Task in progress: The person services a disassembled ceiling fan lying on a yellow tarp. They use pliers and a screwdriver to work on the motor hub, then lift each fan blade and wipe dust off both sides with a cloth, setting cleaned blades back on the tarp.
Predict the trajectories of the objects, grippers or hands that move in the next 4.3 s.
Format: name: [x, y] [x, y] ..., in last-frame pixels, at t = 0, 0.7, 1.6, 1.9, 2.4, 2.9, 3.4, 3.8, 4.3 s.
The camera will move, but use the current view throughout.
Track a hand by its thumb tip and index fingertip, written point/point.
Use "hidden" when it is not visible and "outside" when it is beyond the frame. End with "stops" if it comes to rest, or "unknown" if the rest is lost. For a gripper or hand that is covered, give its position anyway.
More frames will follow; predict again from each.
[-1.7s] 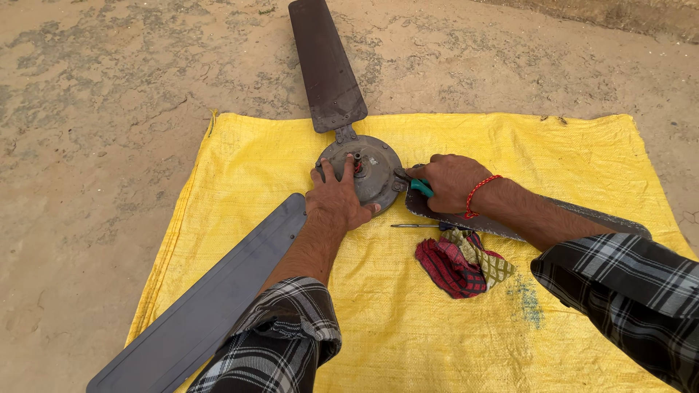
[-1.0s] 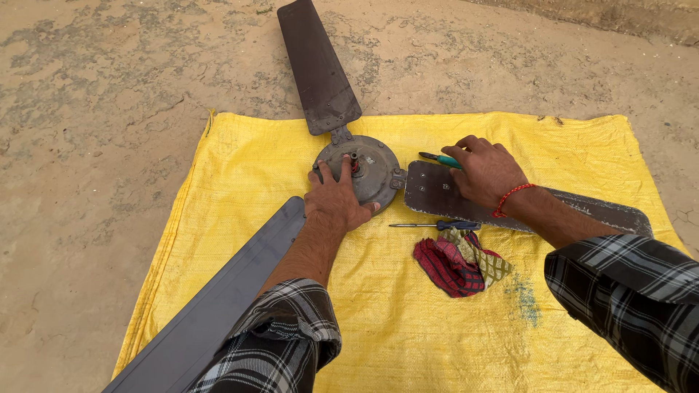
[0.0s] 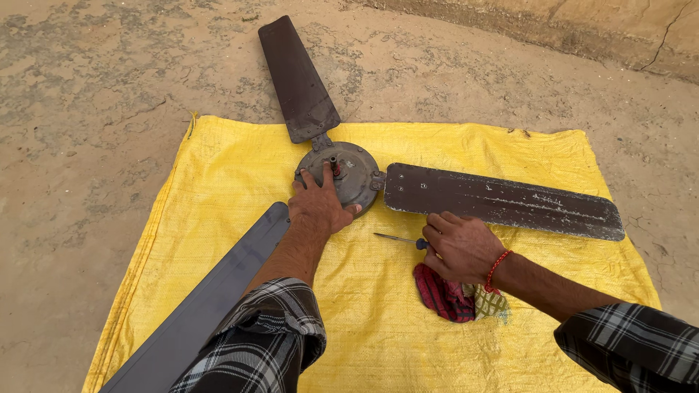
blue-handled screwdriver: [418, 243] [405, 173] [397, 165] [399, 165] [392, 170] stops
right hand: [428, 249]/[438, 239] [404, 173]/[415, 171] [391, 172]/[405, 169] [393, 171]/[408, 168] [393, 173]/[416, 169] [403, 179]/[370, 171] [396, 169]/[420, 163] [396, 176]/[394, 165] [397, 169]/[407, 163]

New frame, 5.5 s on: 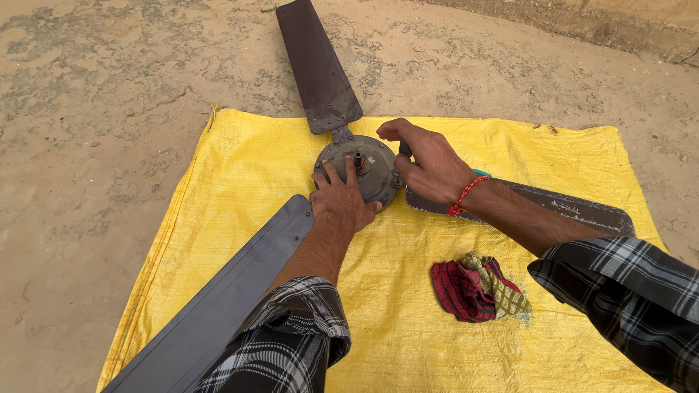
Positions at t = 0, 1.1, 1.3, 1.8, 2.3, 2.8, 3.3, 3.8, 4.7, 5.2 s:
blue-handled screwdriver: [404, 152] [406, 146] [409, 147] [405, 150] [407, 148] [405, 145] [419, 134] [413, 139] [414, 140] [407, 141]
right hand: [395, 156]/[379, 127] [395, 142]/[398, 122] [405, 130]/[400, 109] [415, 132]/[396, 115] [404, 131]/[396, 106] [397, 150]/[395, 127] [433, 121]/[417, 97] [422, 130]/[405, 112] [424, 129]/[406, 111] [406, 125]/[402, 105]

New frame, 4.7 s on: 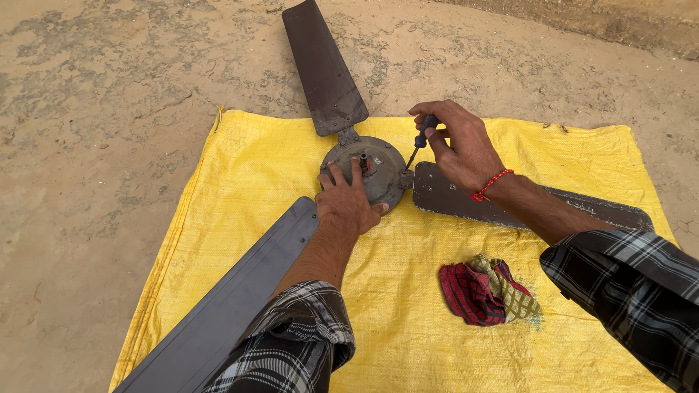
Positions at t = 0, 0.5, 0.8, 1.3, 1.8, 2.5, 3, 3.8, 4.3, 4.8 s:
blue-handled screwdriver: [421, 141] [414, 142] [414, 147] [416, 144] [417, 145] [416, 149] [417, 150] [415, 147] [426, 147] [416, 156]
right hand: [431, 130]/[413, 112] [412, 125]/[408, 105] [419, 137]/[400, 114] [409, 131]/[407, 105] [412, 131]/[408, 107] [413, 133]/[413, 114] [414, 140]/[408, 109] [403, 103]/[400, 136] [425, 137]/[441, 139] [423, 148]/[445, 142]

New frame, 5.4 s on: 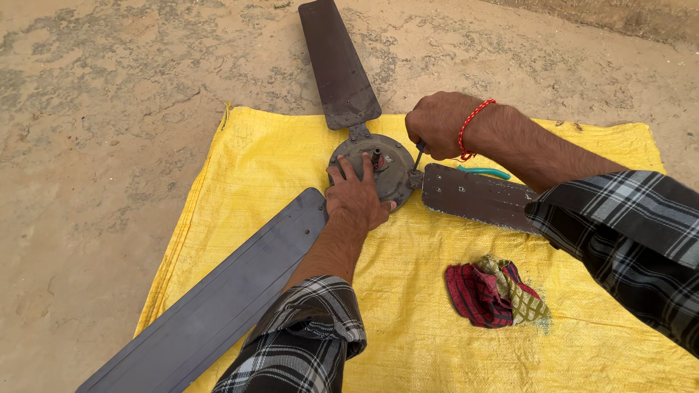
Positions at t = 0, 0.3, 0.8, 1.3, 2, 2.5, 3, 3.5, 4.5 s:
blue-handled screwdriver: [422, 146] [420, 157] [425, 143] [422, 137] [423, 137] [422, 136] [425, 146] [429, 137] [444, 232]
left hand: [394, 207]/[364, 153] [394, 207]/[362, 155] [393, 207]/[362, 155] [393, 208]/[361, 155] [392, 207]/[361, 155] [392, 207]/[361, 155] [391, 205]/[360, 155] [391, 206]/[359, 156] [397, 188]/[403, 175]
right hand: [432, 150]/[434, 147] [419, 150]/[422, 143] [421, 149]/[406, 129] [437, 140]/[416, 127] [418, 137]/[413, 117] [422, 132]/[411, 110] [428, 133]/[424, 118] [440, 145]/[426, 122] [460, 233]/[460, 225]

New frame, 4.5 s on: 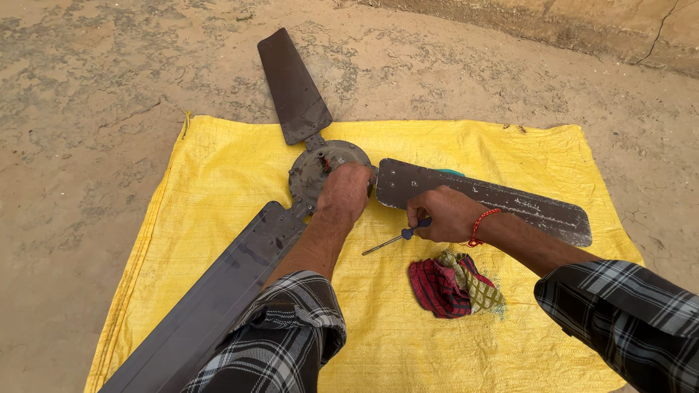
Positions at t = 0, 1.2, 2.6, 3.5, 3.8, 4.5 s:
blue-handled screwdriver: [404, 234] [411, 248] stops
red and green checked cloth: [453, 285] [405, 188] [401, 186] [401, 188] [409, 190] [406, 193]
left hand: [359, 193]/[365, 181] [371, 183]/[363, 178] [370, 171]/[357, 183] [374, 175]/[358, 183] [374, 183]/[361, 196] [365, 173]/[367, 170]
right hand: [419, 234]/[419, 226] [413, 193]/[413, 172] [407, 191]/[410, 178] [407, 194]/[410, 179] [420, 198]/[414, 182] [413, 195]/[413, 188]

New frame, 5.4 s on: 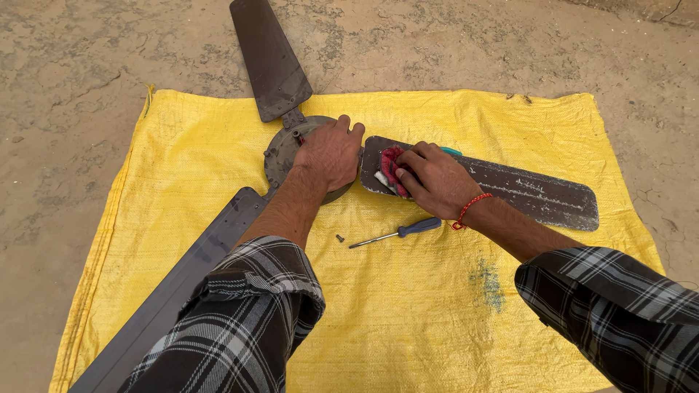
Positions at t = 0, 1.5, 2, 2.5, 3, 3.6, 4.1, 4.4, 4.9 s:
red and green checked cloth: [392, 170] [391, 171] [389, 170] [389, 169] [389, 172] [397, 180] [392, 147] [347, 133] outside
brown fan blade with white scribbles: [482, 184] [482, 184] [482, 184] [482, 184] [482, 184] [481, 185] [482, 168] [456, 155] outside
left hand: [348, 156]/[349, 140] [355, 156]/[338, 149] [359, 146]/[340, 140] [359, 146]/[338, 141] [355, 134]/[337, 144] [365, 171]/[344, 196] [368, 157]/[367, 141] [351, 167]/[361, 148] [201, 58]/[227, 32]
right hand: [399, 173]/[403, 165] [398, 173]/[402, 165] [396, 173]/[400, 165] [396, 173]/[400, 164] [397, 175]/[401, 165] [395, 220]/[400, 165] [385, 180]/[401, 115] [335, 196]/[351, 102] [386, 55]/outside

